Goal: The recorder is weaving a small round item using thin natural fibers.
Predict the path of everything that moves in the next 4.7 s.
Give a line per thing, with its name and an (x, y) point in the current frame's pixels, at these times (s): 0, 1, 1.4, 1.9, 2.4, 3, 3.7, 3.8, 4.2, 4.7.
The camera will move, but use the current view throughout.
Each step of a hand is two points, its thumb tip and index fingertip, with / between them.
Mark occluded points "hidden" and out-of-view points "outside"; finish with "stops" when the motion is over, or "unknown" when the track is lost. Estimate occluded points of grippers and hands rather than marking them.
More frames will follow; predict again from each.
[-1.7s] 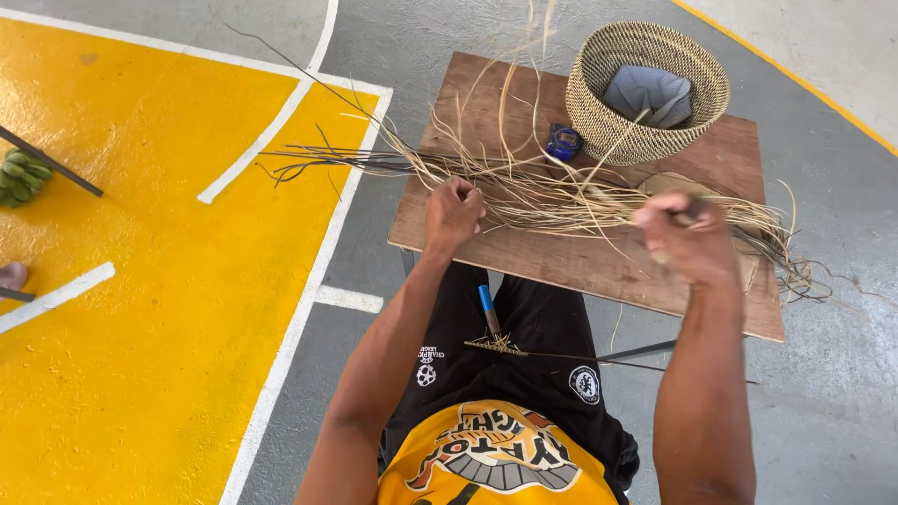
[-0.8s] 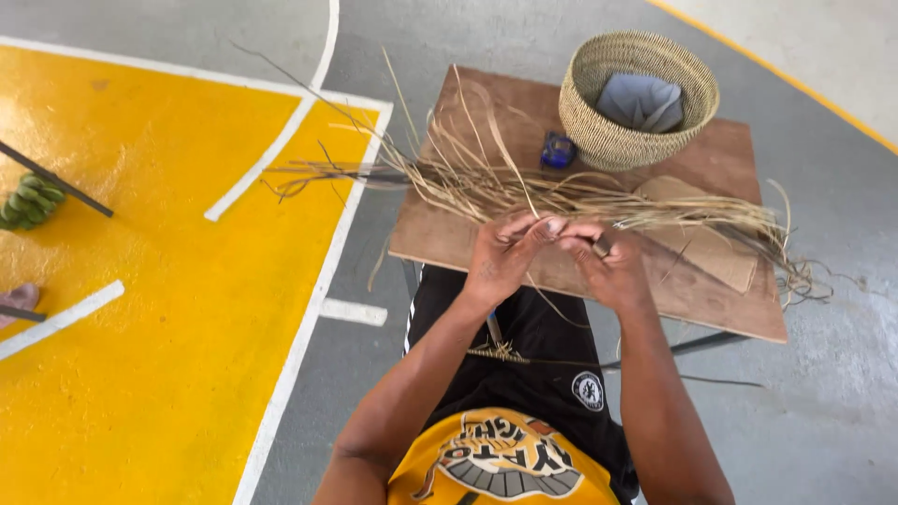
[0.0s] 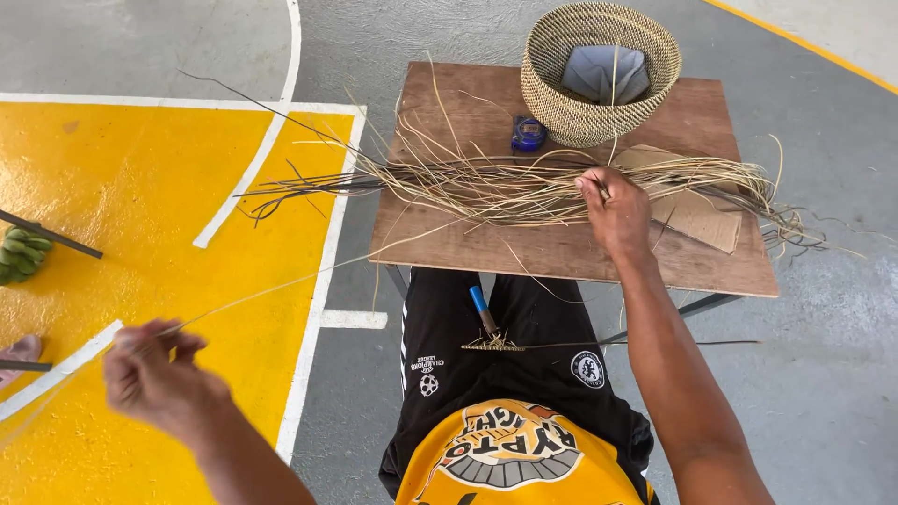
wooden-handled knife: (603, 192) (590, 238) (584, 259) (596, 273) (550, 299) (553, 302) (551, 303) (535, 299) (538, 306) (556, 299)
single pale fiber strand: (253, 296) (461, 299) (471, 284) (517, 285) (528, 296) (527, 312) (525, 296) (520, 305) (529, 301) (532, 313)
left hand: (122, 335)/(152, 342) (455, 312)/(444, 293) (400, 324)/(401, 324) (496, 300)/(502, 310) (506, 294)/(513, 315) (508, 307)/(514, 332) (500, 296)/(509, 316) (507, 302)/(515, 320) (512, 311)/(518, 330) (513, 321)/(517, 339)
right hand: (578, 182)/(585, 177) (475, 305)/(471, 290) (555, 258)/(562, 252) (573, 278)/(553, 276) (549, 304)/(538, 288) (551, 309)/(553, 290) (538, 307)/(529, 284) (533, 307)/(527, 294) (537, 313)/(534, 295) (554, 305)/(555, 289)

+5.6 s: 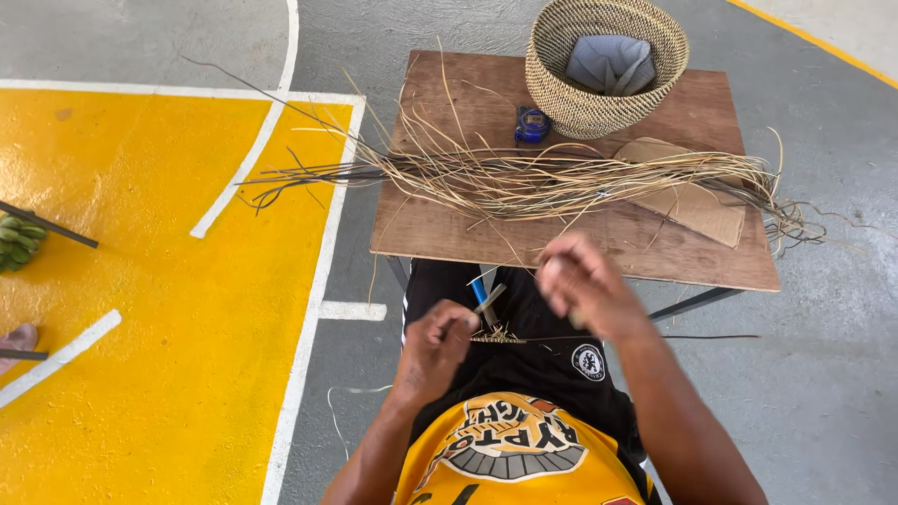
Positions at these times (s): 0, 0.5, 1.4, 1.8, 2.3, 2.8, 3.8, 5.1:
small round woven disc: (495, 338) (495, 338) (495, 338) (492, 335) (501, 355) (501, 317) (459, 372) (518, 346)
blue-handled awl: (484, 302) (484, 302) (484, 302) (484, 302) (522, 343) (536, 392) hidden (617, 214)
wooden-handled knife: (572, 307) (563, 276) (547, 221) stops
single pale fiber strand: (487, 302) (460, 299) (497, 304) (502, 235) (526, 230) (534, 260) (495, 236) (506, 209)
left hand: (471, 320)/(472, 327) (450, 313)/(452, 327) (486, 312)/(490, 297) (472, 314)/(453, 317) (483, 353)/(483, 344) (476, 333)/(475, 320) (450, 346)/(450, 353) (513, 320)/(512, 324)
right hand: (545, 264)/(539, 263) (517, 195)/(516, 188) (507, 309)/(504, 319) (531, 295)/(530, 295) (558, 286)/(560, 284) (539, 329)/(530, 334) (562, 205)/(552, 196) (562, 219)/(565, 212)

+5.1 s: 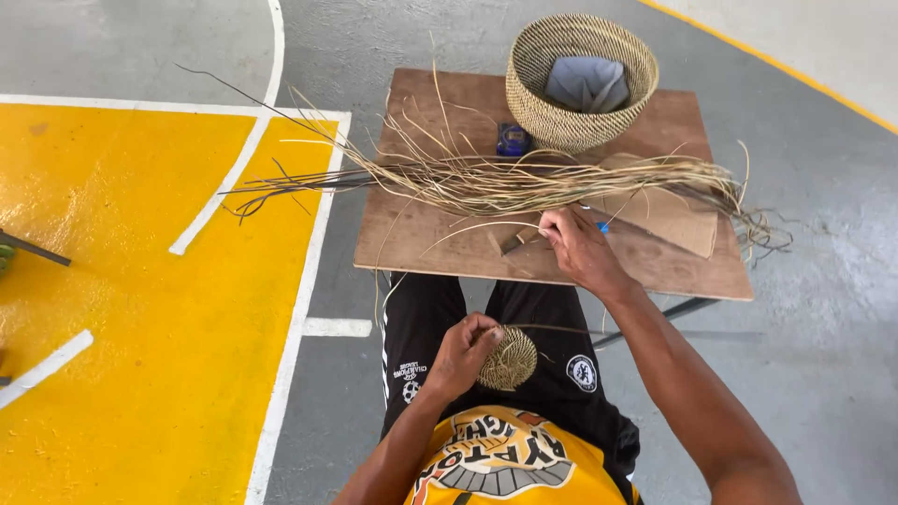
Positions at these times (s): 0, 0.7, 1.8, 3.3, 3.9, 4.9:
small round woven disc: (504, 358) (500, 328) (494, 316) (503, 314) (495, 321) (412, 299)
blue-handled awl: (595, 227) (527, 224) stops
single pale fiber strand: (491, 223) (554, 164) (481, 370) (517, 285) (505, 281) (417, 239)
left hand: (498, 331)/(497, 335) (491, 306)/(489, 309) (495, 303)/(492, 300) (503, 324)/(502, 308) (486, 313)/(487, 298) (391, 298)/(391, 284)
right hand: (545, 232)/(548, 225) (564, 232)/(566, 227) (510, 310)/(511, 306) (561, 224)/(556, 221) (745, 98)/(775, 71) (577, 190)/(575, 167)

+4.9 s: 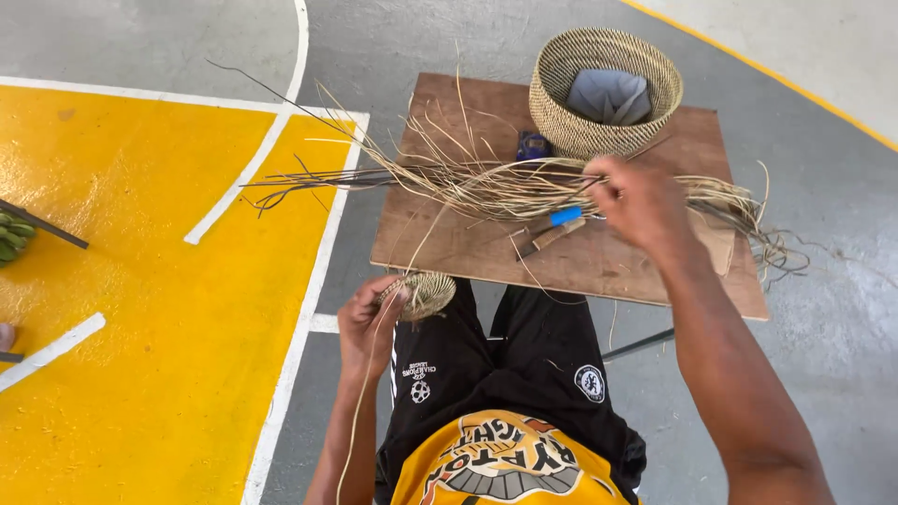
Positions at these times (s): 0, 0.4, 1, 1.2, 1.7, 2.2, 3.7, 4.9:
small round woven disc: (421, 295) (395, 288) (470, 271) (493, 274) (481, 282) (485, 288) (509, 319) (507, 320)
blue-handled awl: (554, 220) (554, 220) (569, 260) (533, 302) (523, 312) (525, 320) (798, 179) (559, 325)
single pale fiber strand: (428, 234) (411, 185) (483, 200) (453, 327) (478, 336) (485, 334) (581, 240) (549, 220)
left hand: (401, 293)/(401, 279) (367, 286)/(366, 275) (455, 258)/(453, 250) (483, 268)/(478, 260) (486, 283)/(485, 269) (485, 290)/(481, 275) (502, 310)/(510, 296) (508, 306)/(507, 285)
right hand: (590, 190)/(589, 167) (546, 219)/(546, 208) (567, 264)/(570, 239) (524, 309)/(517, 276) (507, 316)/(508, 282) (505, 322)/(511, 287) (855, 88)/(849, 97) (534, 300)/(536, 288)

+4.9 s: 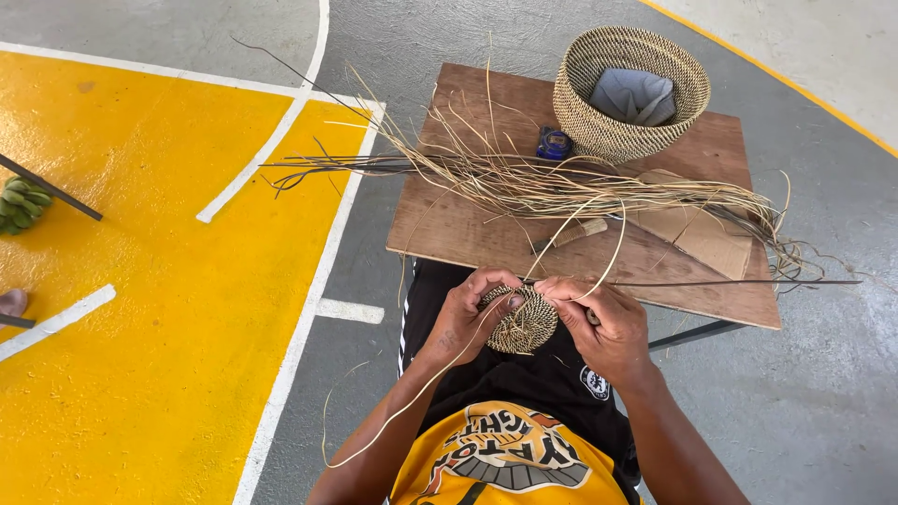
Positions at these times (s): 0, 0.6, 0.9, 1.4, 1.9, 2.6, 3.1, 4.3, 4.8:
small round woven disc: (519, 318) (519, 316) (524, 314) (529, 307) (541, 317) (541, 303) (540, 299) (540, 304) (541, 314)
single pale fiber strand: (568, 222) (573, 229) (575, 227) (579, 304) (588, 261) (550, 342) (539, 339) (587, 235) (544, 327)
left hand: (520, 305)/(521, 284) (525, 306)/(528, 284) (526, 301)/(531, 281) (524, 309)/(529, 294) (535, 320)/(544, 306) (540, 308)/(541, 294) (536, 304)/(539, 288) (528, 304)/(539, 291) (545, 315)/(542, 303)
right hand: (548, 300)/(552, 287) (535, 301)/(539, 288) (542, 297)/(544, 285) (591, 286)/(606, 273) (644, 224)/(627, 236) (563, 282)/(560, 283) (562, 278)/(556, 273) (560, 282)/(556, 269) (545, 290)/(538, 279)

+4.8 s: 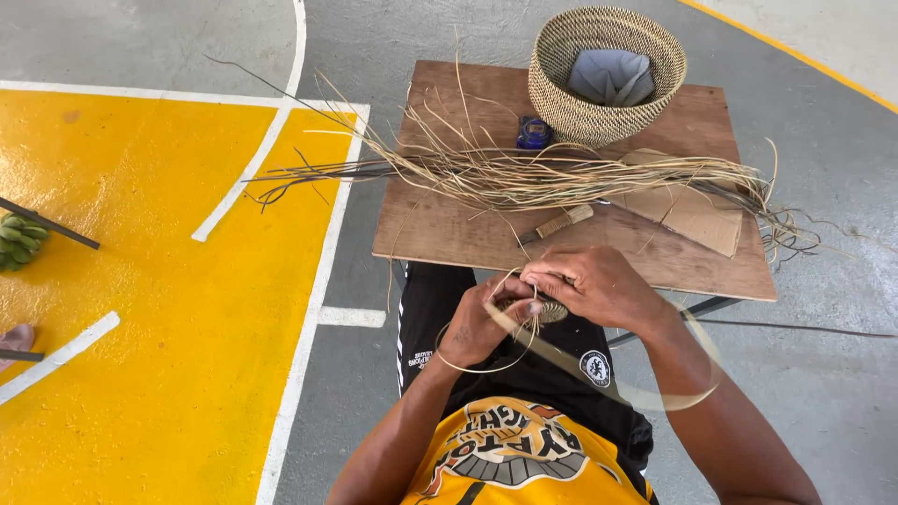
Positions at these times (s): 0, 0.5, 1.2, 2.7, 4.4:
small round woven disc: (532, 307) (526, 311) (531, 313) (511, 308) (513, 307)
single pale fiber strand: (535, 320) (536, 264) (520, 227) (518, 354) hidden
left hand: (535, 308)/(531, 296) (518, 294)/(518, 294) (509, 298)/(523, 292) (506, 314)/(518, 294) (508, 308)/(522, 278)
right hand: (532, 283)/(525, 273) (552, 282)/(559, 273) (569, 295)/(555, 290) (593, 248)/(578, 214) unknown

